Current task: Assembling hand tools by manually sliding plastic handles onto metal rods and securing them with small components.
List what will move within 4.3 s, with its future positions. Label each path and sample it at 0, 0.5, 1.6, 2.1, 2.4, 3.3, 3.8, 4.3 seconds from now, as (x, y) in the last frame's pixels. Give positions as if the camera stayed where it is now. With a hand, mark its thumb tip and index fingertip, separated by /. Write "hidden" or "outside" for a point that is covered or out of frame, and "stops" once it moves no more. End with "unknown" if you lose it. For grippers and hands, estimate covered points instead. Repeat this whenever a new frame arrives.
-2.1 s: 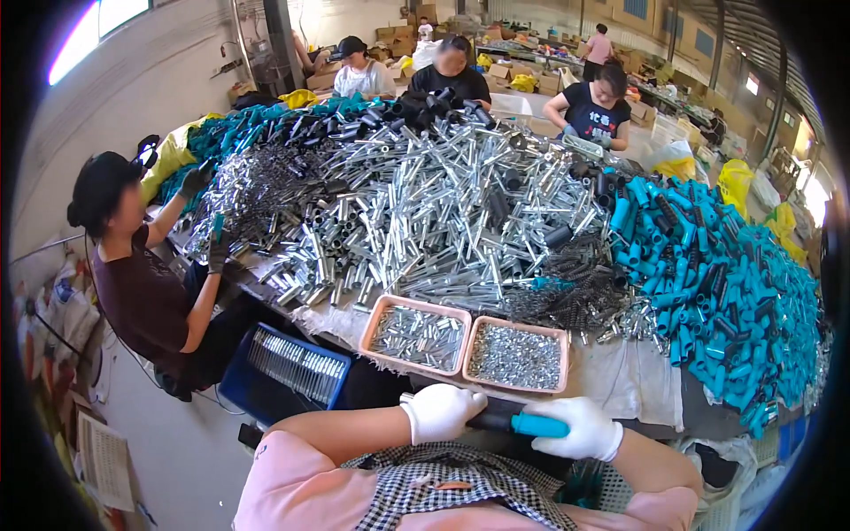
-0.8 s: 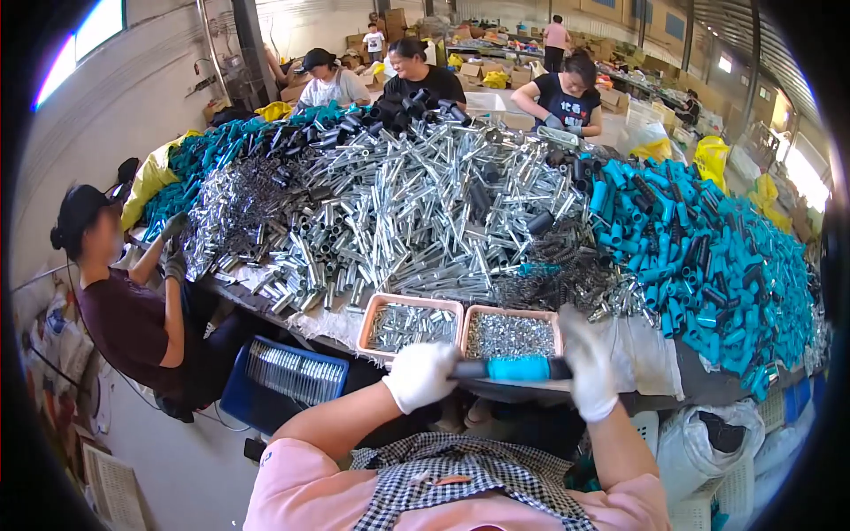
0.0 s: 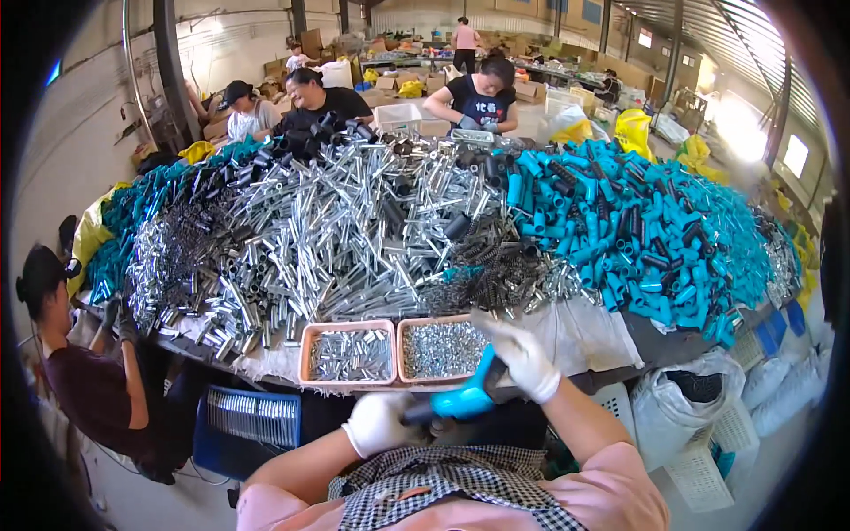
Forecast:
teal and black pistol-grip tool: (462, 401) (475, 411) (393, 411) (383, 448) (398, 443) (441, 427) (430, 426) (432, 430)
short silver metal nozzle: hidden hidden hidden (519, 312) hidden hidden (442, 417) (449, 418)
left hand: (414, 421)/(408, 409) (420, 430)/(414, 419) (409, 360)/(412, 361) (436, 404)/(432, 420) (441, 421)/(450, 419) (442, 439)/(443, 426) (443, 436)/(443, 423) (443, 440)/(441, 430)
right hand: (493, 360)/(471, 343) (483, 362)/(466, 349) (509, 333)/(508, 319) (518, 316)/(521, 311) (465, 423)/(451, 419) (446, 434)/(460, 416) (441, 435)/(438, 411) (450, 434)/(463, 414)

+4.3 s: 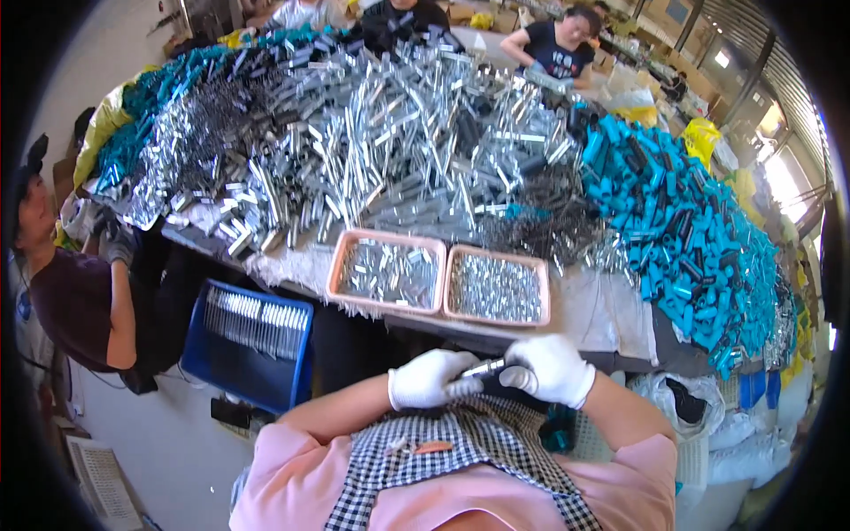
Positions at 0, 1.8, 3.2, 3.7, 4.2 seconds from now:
teal and black pistol-grip tool: (470, 374) (490, 392) hidden (445, 373) (517, 413)
short silver metal nozzle: (491, 365) hidden hidden hidden (491, 385)
left hand: (481, 389)/(475, 375) (478, 365)/(483, 363) (442, 371)/(443, 368) (405, 325)/(417, 326) (503, 374)/(512, 382)
right hand: (494, 385)/(506, 364) (482, 365)/(480, 366) (410, 360)/(408, 357) (462, 403)/(453, 365) (525, 446)/(505, 434)

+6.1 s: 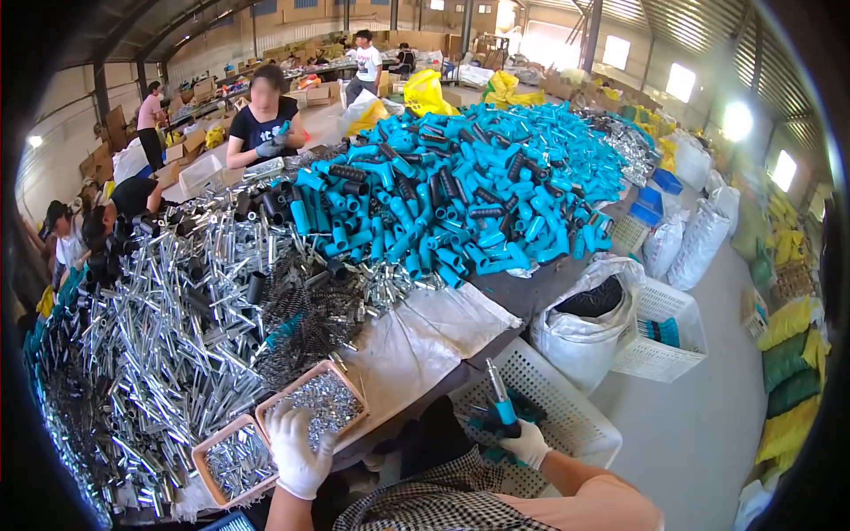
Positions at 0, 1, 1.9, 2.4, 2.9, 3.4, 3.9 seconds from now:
teal and black pistol-grip tool: (506, 413) (485, 455) (479, 445) (468, 431) hidden hidden hidden
left hand: (338, 437)/(308, 415) (296, 439)/(287, 433) (296, 437)/(291, 436) (296, 445)/(291, 444) (318, 434)/(302, 430) (164, 420)/(158, 432) (156, 406)/(155, 411)
right hand: (498, 441)/(504, 431) (492, 474)/(494, 477) (485, 456)/(487, 447) (476, 453)/(480, 439) (453, 388)/(450, 384) (336, 437)/(332, 435) (306, 462)/(303, 457)

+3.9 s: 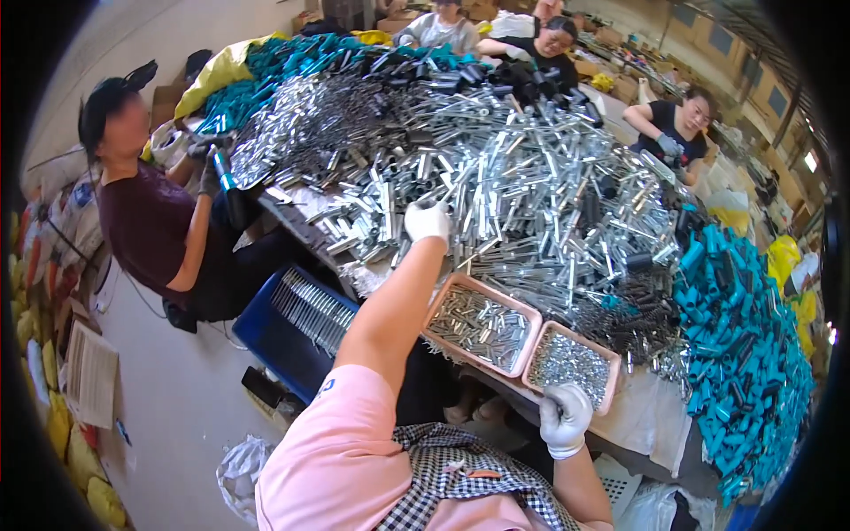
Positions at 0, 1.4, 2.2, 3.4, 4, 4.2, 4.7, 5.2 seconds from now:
slotted silver metal tube: hidden (550, 473) (595, 484) (506, 458) (472, 423) (455, 404) (461, 406) (498, 409)
left hand: (446, 203)/(436, 203) (583, 446)/(609, 427) (550, 354)/(563, 337) (485, 469)/(487, 450) (456, 429)/(450, 421) (416, 378)/(418, 340) (360, 324)/(356, 320) (352, 319)/(349, 322)
right hand: (542, 398)/(547, 394) (559, 449)/(549, 447) (610, 473)/(601, 474) (506, 469)/(511, 449) (448, 436)/(455, 407) (450, 414)/(453, 397) (462, 420)/(469, 401) (493, 426)/(507, 405)

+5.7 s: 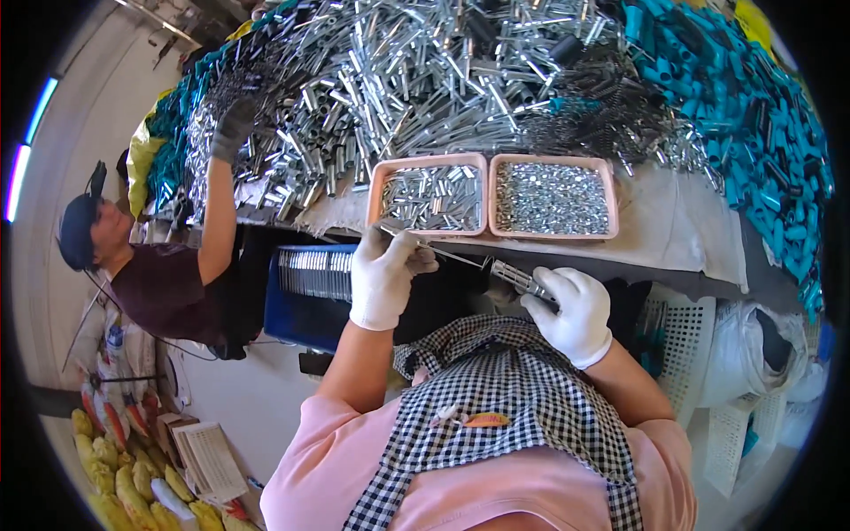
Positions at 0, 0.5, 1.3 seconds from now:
slotted silver metal tube: (522, 281) (522, 277) (542, 273)
thin metal rod with cylindrical head: (428, 247) (486, 264) (514, 256)
left hand: (406, 234)/(407, 228) (458, 247)/(476, 248) (494, 242)/(511, 246)
right hand: (527, 299)/(538, 274) (549, 292)/(553, 278) (557, 303)/(568, 275)

